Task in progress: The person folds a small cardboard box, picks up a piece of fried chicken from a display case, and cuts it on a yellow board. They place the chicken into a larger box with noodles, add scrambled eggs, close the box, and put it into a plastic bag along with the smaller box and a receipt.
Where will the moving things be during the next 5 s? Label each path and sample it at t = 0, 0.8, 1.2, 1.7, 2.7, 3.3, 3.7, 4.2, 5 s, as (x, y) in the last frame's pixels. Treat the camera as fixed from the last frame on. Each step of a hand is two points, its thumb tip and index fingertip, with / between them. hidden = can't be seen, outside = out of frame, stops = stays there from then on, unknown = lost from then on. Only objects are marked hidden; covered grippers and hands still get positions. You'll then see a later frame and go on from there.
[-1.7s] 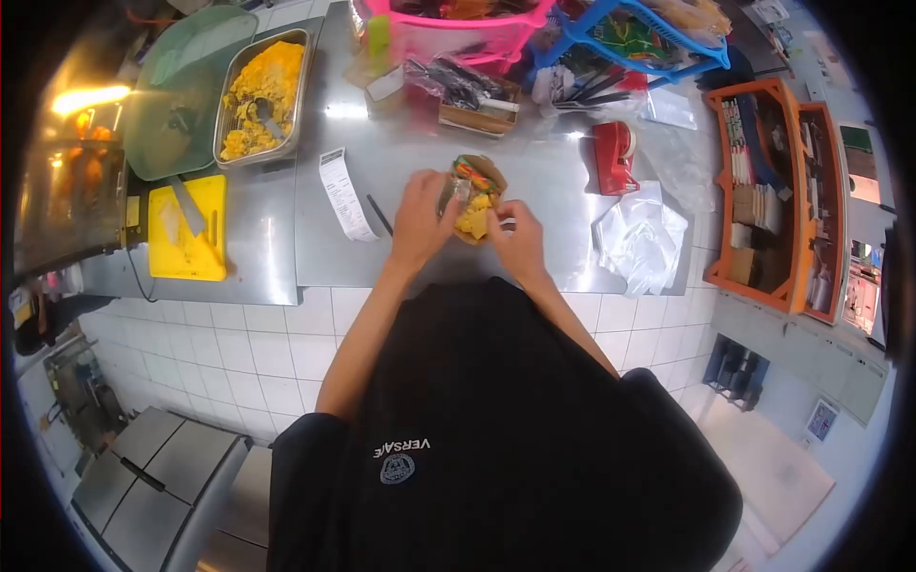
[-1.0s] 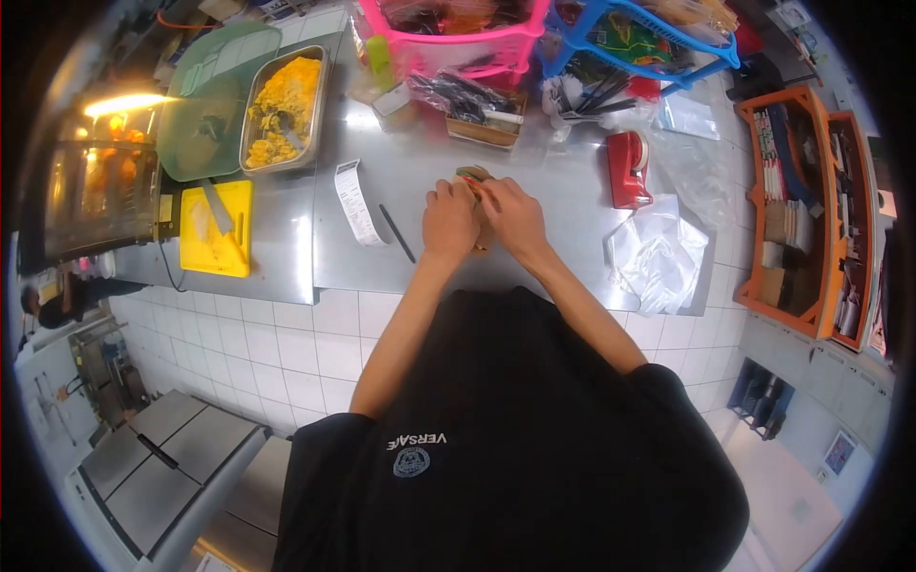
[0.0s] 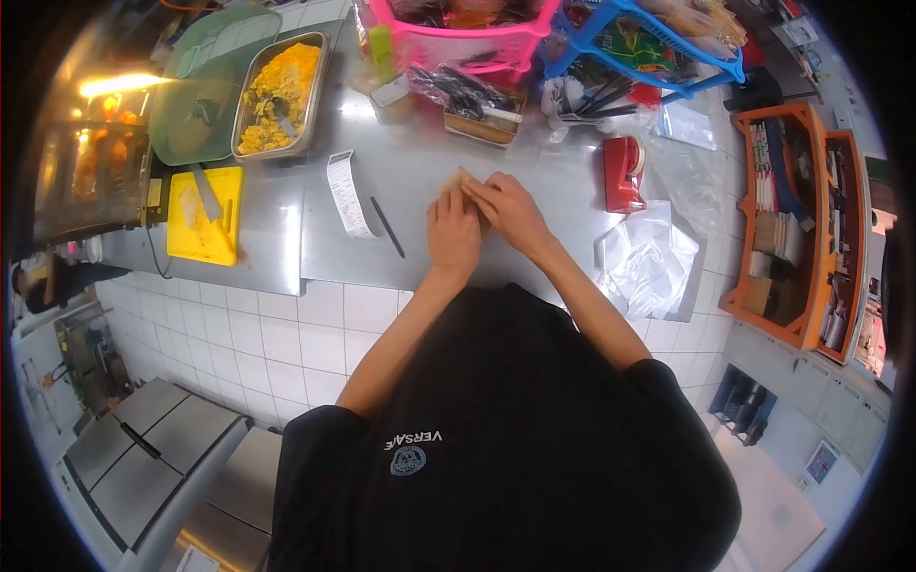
left hand: (477, 216)/(468, 196) (457, 202)/(450, 186) (441, 188)/(431, 162) (456, 197)/(441, 170) (448, 207)/(444, 207) (457, 203)/(446, 200) (455, 203)/(443, 198) (458, 198)/(450, 194) (461, 198)/(454, 191)
right hand: (483, 202)/(471, 180) (463, 214)/(459, 185) (458, 207)/(448, 179) (470, 218)/(466, 193) (459, 197)/(461, 203) (458, 189)/(458, 194) (462, 188)/(460, 189) (457, 187)/(454, 183) (469, 201)/(462, 185)

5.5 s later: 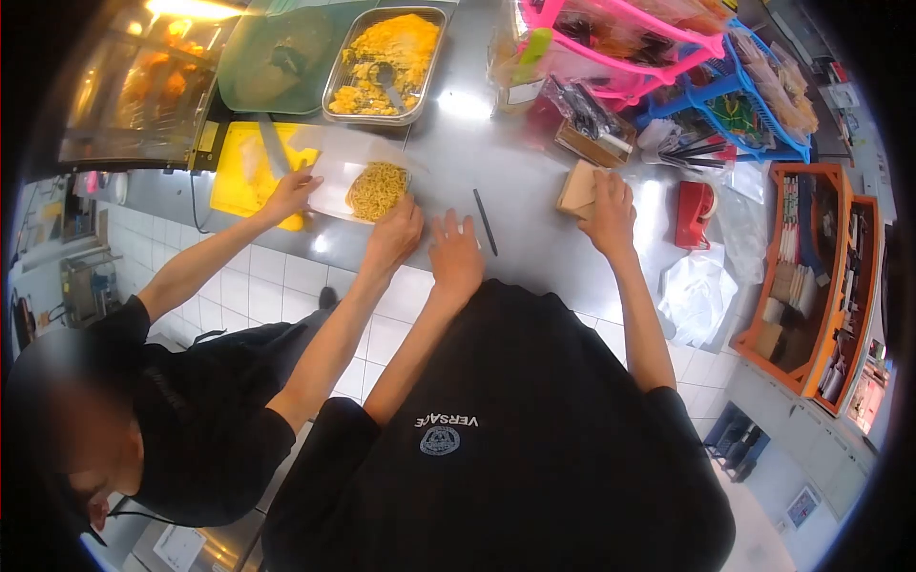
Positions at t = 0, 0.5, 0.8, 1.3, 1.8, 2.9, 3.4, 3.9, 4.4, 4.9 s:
white paper receipt: (547, 223) (508, 220) (530, 225) (560, 272) (496, 173) hidden hidden hidden hidden hidden
clear plastic glove: hidden hidden hidden hidden hidden (136, 228) (78, 219) (69, 217) (70, 218) (72, 186)
left hand: (468, 244)/(467, 223) (511, 228)/(503, 189) (496, 209)/(479, 172) (531, 234)/(533, 218) (428, 179)/(436, 164) (139, 239)/(146, 237) (76, 233)/(82, 211) (70, 219)/(74, 206) (67, 223)/(70, 205) (64, 181)/(68, 173)
right hand: (585, 221)/(599, 175) (509, 221)/(510, 219) (512, 228)/(507, 226) (518, 259)/(509, 262) (508, 204)/(502, 218) (141, 243)/(136, 241) (85, 224)/(79, 223) (70, 229)/(67, 228) (75, 234)/(73, 234) (76, 222)/(75, 221)

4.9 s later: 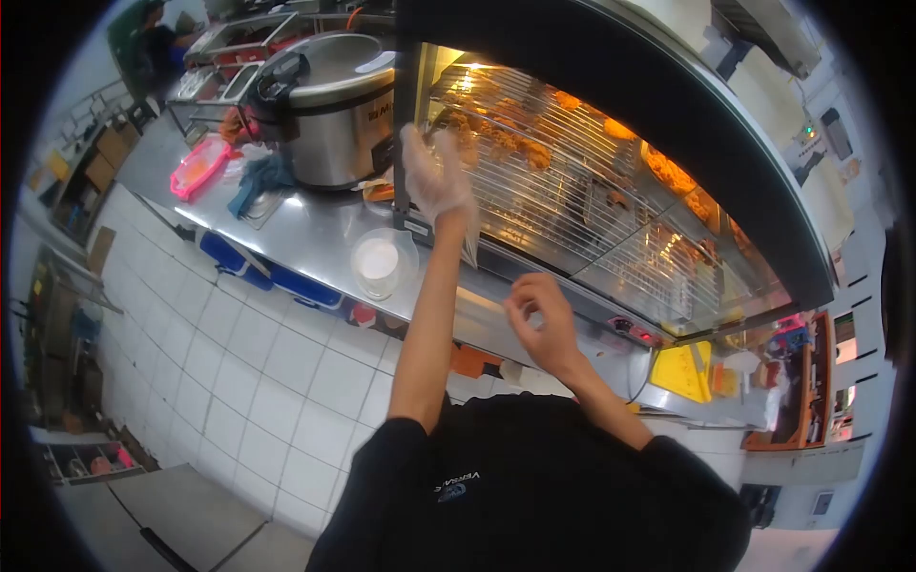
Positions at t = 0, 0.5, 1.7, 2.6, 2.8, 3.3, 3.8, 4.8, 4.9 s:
piece of fried chicken: hidden hidden (485, 138) (696, 377) (700, 366) (692, 367) stops
yellow-handled knife: (698, 366) hidden hidden (698, 361) (699, 364) (698, 383) (707, 378) (685, 388) (701, 383)
clear plastic glove: (438, 179) (489, 121) (440, 183) (674, 378) (682, 368) (709, 350) (700, 341) (687, 347) (697, 344)
left hand: (441, 137)/(411, 129) (513, 92)/(516, 96) (460, 155)/(466, 144) (689, 367)/(685, 370) (695, 357)/(691, 363) (718, 350)/(717, 342) (709, 349)/(709, 339) (699, 353)/(696, 343) (707, 349)/(705, 343)
right hand: (508, 306)/(515, 302) (585, 233)/(599, 218) (569, 218)/(590, 206) (702, 383)/(710, 371) (703, 390)/(707, 380) (709, 396)/(701, 403) (718, 390)/(710, 403) (699, 402)/(692, 413) (714, 396)/(706, 408)

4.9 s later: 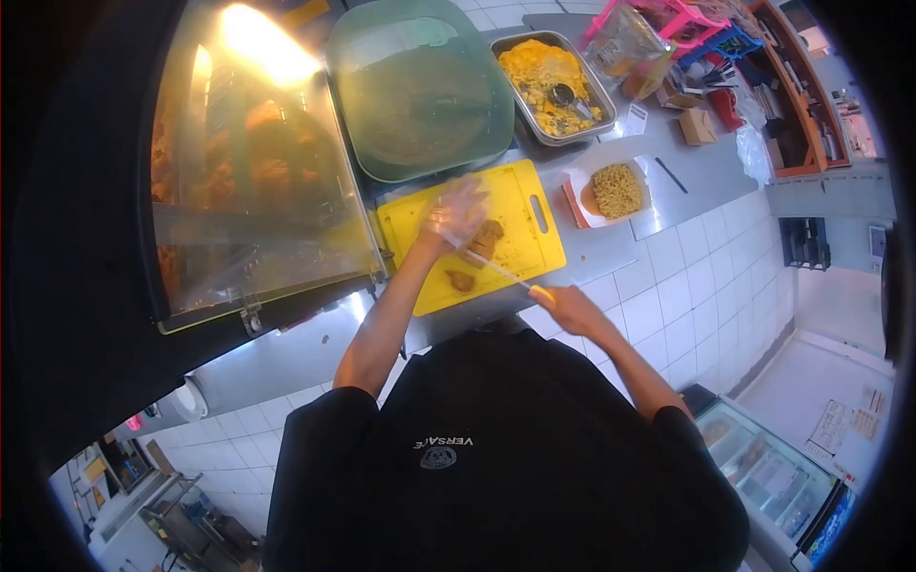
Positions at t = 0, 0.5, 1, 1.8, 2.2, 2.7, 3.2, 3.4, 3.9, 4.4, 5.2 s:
piece of fried chicken: (478, 252) (478, 252) (478, 252) (480, 244) (495, 243) (617, 205) (601, 195) stops
yellow-handled knife: (504, 272) (517, 253) (530, 243) (521, 236) (539, 259) (662, 247) (672, 263) (699, 260) (474, 226) (459, 219) (459, 219)
clear plastic glove: (457, 214) (469, 201) (464, 204) (456, 293) (481, 267) (603, 227) (575, 202) (572, 204) (434, 301) (503, 257) (458, 267)
left hand: (484, 209)/(484, 191) (499, 195)/(498, 177) (499, 190)/(498, 176) (482, 255)/(457, 253) (515, 231)/(482, 224) (646, 207)/(622, 187) (621, 203)/(615, 175) (617, 199)/(618, 178) (466, 271)/(446, 262) (581, 217)/(558, 203) (554, 221)/(541, 219)
right hand: (533, 293)/(543, 302) (548, 270)/(555, 276) (571, 257)/(578, 262) (573, 238)/(586, 258) (571, 249)/(587, 275) (683, 247)/(691, 278) (705, 287)/(702, 317) (727, 294)/(722, 327) (531, 257)/(532, 236) (587, 235)/(578, 233) (680, 160)/(673, 157)

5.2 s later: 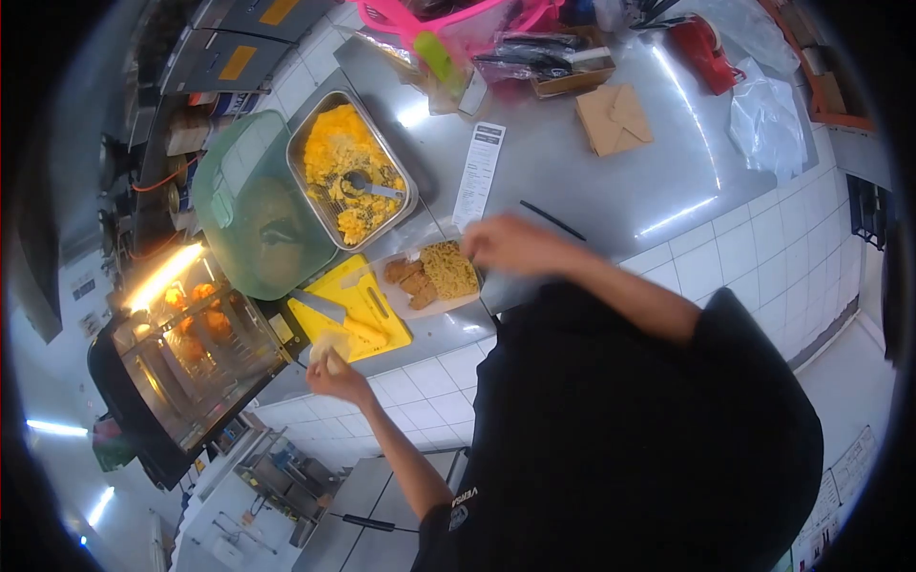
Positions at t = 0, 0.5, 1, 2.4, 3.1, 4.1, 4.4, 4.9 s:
white paper receipt: (479, 174) (477, 180) (495, 180) (298, 260) (252, 303) (312, 277) (316, 277) (319, 282)
gray serving scoop: (362, 182) (362, 182) (362, 182) hidden (368, 184) (348, 156) (358, 179) (341, 189)
clear plastic glove: (329, 350) (345, 321) stops
left hand: (334, 354)/(324, 354) (376, 305)/(361, 301) (392, 295)/(386, 290) (322, 285)/(278, 238) (268, 304)/(239, 282) (333, 281)/(308, 273) (336, 283)/(314, 274) (338, 287)/(316, 278)
right hand: (479, 257)/(469, 254) (492, 158)/(502, 165) (507, 157)/(514, 163) (288, 196)/(293, 191) (364, 201)/(372, 186) (354, 191)/(360, 184) (350, 201)/(358, 194) (333, 216)/(333, 204)

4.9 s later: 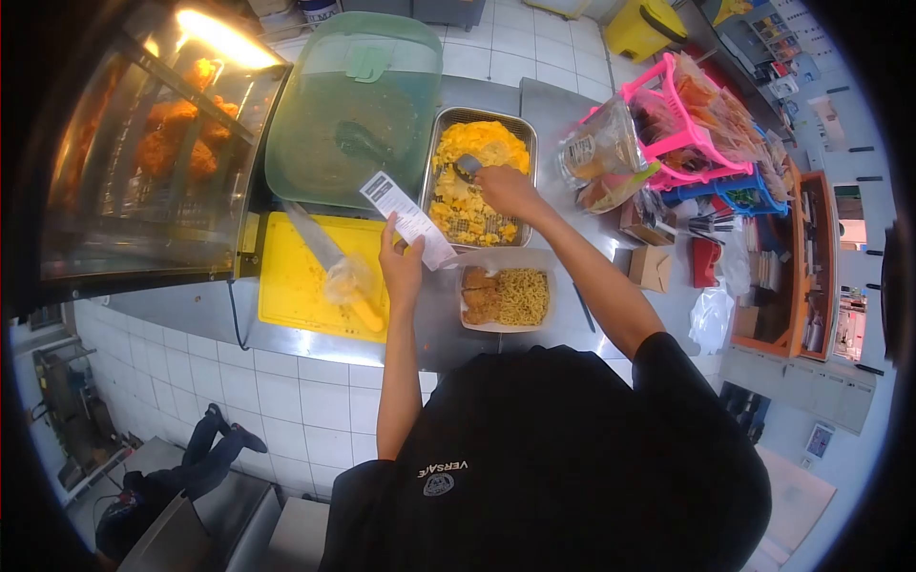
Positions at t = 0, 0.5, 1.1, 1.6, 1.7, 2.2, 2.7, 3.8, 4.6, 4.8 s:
white paper receipt: (408, 220) (409, 223) (407, 226) (379, 245) (386, 252) (403, 263) (386, 301) (444, 277) (465, 306) (465, 306)
large printed takeaway box with noodles: (504, 297) (504, 297) (504, 297) (504, 297) (504, 297) (504, 297) (504, 297) (536, 300) (561, 297) (556, 298)
gray serving scoop: (468, 167) (454, 178) (442, 208) (489, 178) (508, 177) (515, 283) (503, 285) (479, 174) stops
black pen: (584, 307) (584, 307) (584, 307) (584, 307) (584, 307) (584, 307) (584, 307) (584, 307) (622, 287) (631, 294)
portion of scrambled eggs: hidden hidden hidden (481, 172) (505, 172) (507, 286) (496, 284) (534, 285) hidden hidden
left hand: (422, 241)/(395, 215) (421, 237)/(394, 212) (421, 241)/(395, 217) (390, 263)/(361, 234) (397, 272)/(369, 241) (409, 280)/(387, 246) (396, 318)/(372, 286) (448, 297)/(442, 274) (546, 319)/(538, 281) (546, 315)/(525, 278)
right hand: (482, 183)/(479, 173) (457, 200)/(458, 185) (457, 218)/(458, 218) (511, 180)/(500, 190) (539, 189)/(523, 199) (519, 316)/(519, 302) (514, 327)/(515, 309) (612, 262)/(602, 249) (618, 303)/(626, 293) (592, 288)/(607, 268)

